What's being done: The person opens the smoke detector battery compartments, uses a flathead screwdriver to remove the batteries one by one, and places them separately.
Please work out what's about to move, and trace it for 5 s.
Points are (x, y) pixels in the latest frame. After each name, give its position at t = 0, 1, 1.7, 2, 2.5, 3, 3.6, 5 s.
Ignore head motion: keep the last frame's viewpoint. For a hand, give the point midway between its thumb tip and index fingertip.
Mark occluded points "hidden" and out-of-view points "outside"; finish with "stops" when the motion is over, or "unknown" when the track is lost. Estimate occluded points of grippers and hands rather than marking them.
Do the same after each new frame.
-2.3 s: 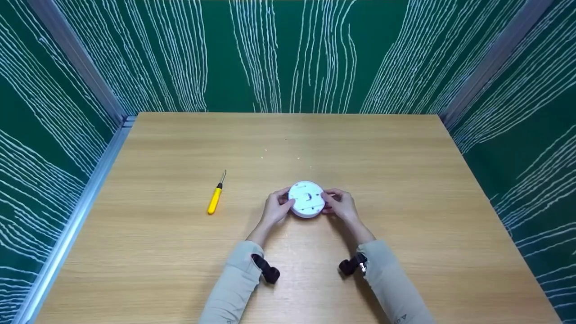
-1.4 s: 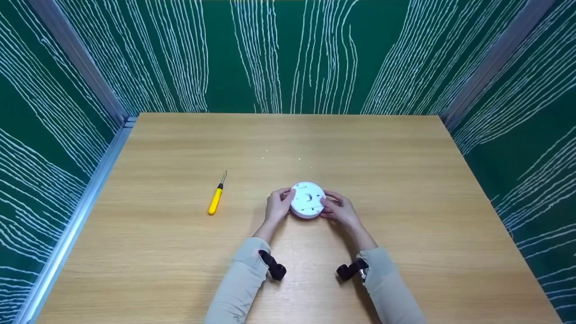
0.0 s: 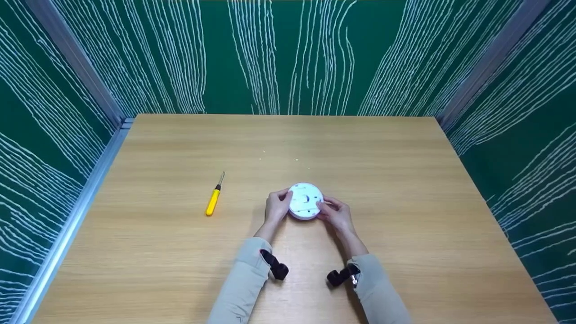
white mounting plate cover: (305, 199) (305, 199) (305, 198) (305, 198) (305, 198) (306, 199) (305, 198) (274, 191)
left hand: (303, 188) (302, 188) (306, 193) (308, 196) (312, 198) (314, 197) (314, 197) (283, 192)

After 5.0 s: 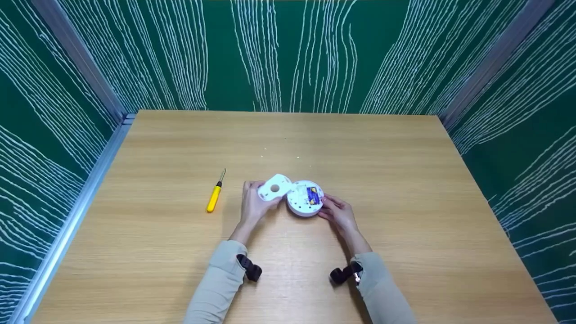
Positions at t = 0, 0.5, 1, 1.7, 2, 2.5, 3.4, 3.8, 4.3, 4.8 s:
white mounting plate cover: (275, 188) (259, 190) (251, 189) stops
left hand: (284, 189) (269, 192) (262, 191) (259, 190) (259, 190) (270, 189) (298, 197) (302, 199) (302, 199) (302, 194)

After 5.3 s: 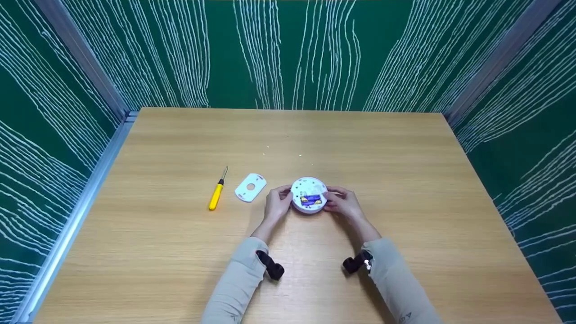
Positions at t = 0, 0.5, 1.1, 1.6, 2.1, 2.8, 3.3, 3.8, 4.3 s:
left hand: (303, 188) (304, 186) (289, 187) (264, 188) (237, 191) (231, 196) (228, 197) (224, 194) (225, 187)

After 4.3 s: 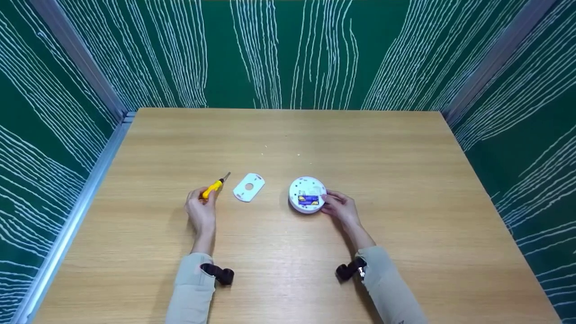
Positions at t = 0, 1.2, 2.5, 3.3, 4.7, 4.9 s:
yellow flathead screwdriver: (215, 187) (251, 191) (281, 191) (291, 187) (283, 191) (281, 192)
left hand: (223, 187) (257, 189) (292, 186) (306, 180) (295, 184) (291, 186)

